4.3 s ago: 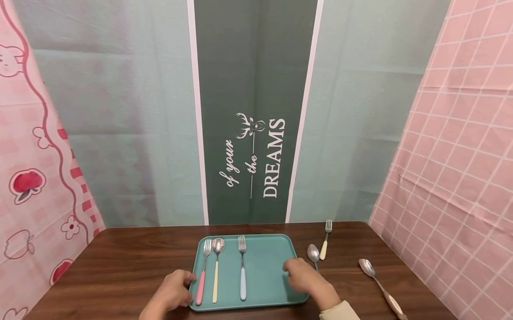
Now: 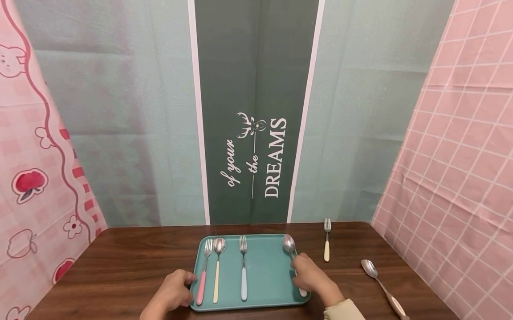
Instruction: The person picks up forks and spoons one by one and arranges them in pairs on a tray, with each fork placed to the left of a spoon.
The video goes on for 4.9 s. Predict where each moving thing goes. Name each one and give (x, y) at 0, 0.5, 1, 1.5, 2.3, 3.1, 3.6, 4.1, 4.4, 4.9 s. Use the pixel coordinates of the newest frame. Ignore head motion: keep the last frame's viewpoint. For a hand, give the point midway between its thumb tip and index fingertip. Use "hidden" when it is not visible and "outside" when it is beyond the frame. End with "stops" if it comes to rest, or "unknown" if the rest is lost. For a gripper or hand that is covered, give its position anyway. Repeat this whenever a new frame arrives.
spoon with white patterned handle: (295, 264) (285, 263) (275, 265) (268, 267) (261, 264) stops
right hand: (303, 283) (294, 282) (283, 284) (276, 287) (266, 283) (261, 281) (258, 277) (259, 278) (263, 278) (279, 263)

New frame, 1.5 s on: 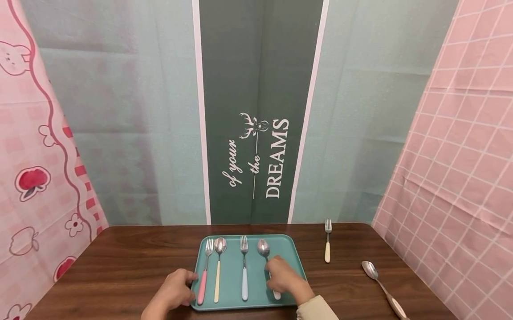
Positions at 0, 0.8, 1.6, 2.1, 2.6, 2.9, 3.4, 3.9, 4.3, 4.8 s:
spoon with white patterned handle: (269, 268) (262, 264) stops
right hand: (277, 287) (267, 283) (262, 281) (259, 278) (260, 279) (264, 278) (280, 264) (301, 260) (313, 257) (324, 254)

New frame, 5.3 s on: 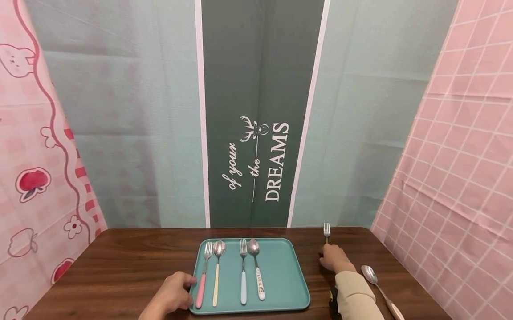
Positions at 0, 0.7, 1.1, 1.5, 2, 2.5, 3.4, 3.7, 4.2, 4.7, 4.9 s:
fork with pale yellow handle: (328, 244) (327, 244) (327, 245) (326, 240) (322, 242) (316, 246) (307, 250) (302, 254) (296, 256) (288, 266) (285, 266)
right hand: (329, 261) (334, 261) (334, 261) (332, 260) (328, 262) (322, 266) (312, 269) (310, 276) (302, 282) (297, 292) (294, 293)

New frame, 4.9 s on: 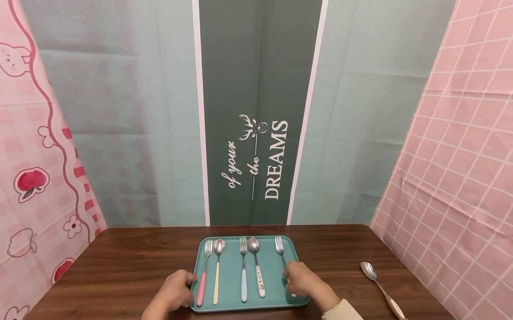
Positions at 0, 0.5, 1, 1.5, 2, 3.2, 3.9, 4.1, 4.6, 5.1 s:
right hand: (294, 290) (292, 295) (285, 291) (284, 289) (283, 286) (305, 289) (327, 289) (333, 289) (347, 294) (362, 298)

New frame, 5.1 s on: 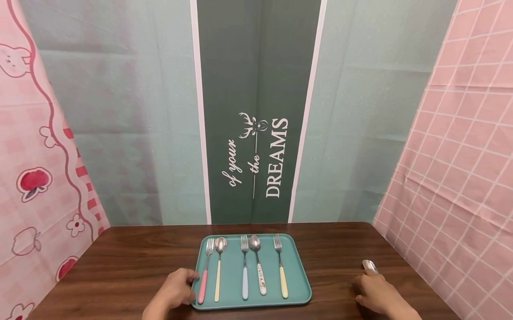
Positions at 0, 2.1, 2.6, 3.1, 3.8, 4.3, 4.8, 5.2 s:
spoon with brown wooden handle: (385, 288) (384, 288) (383, 283) (368, 281) (346, 278) (330, 270) (318, 265) (307, 264)
right hand: (363, 296) (395, 308) (391, 301) unknown

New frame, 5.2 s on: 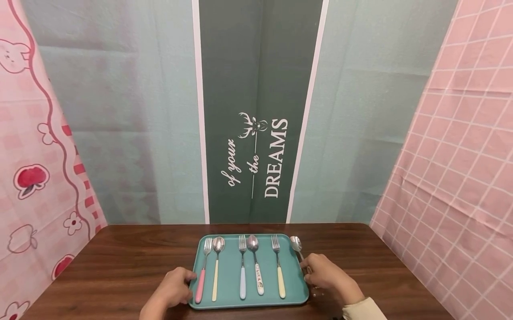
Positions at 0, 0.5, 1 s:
spoon with brown wooden handle: (305, 264) (297, 264) (292, 264)
right hand: (310, 278) (299, 277) (299, 281)

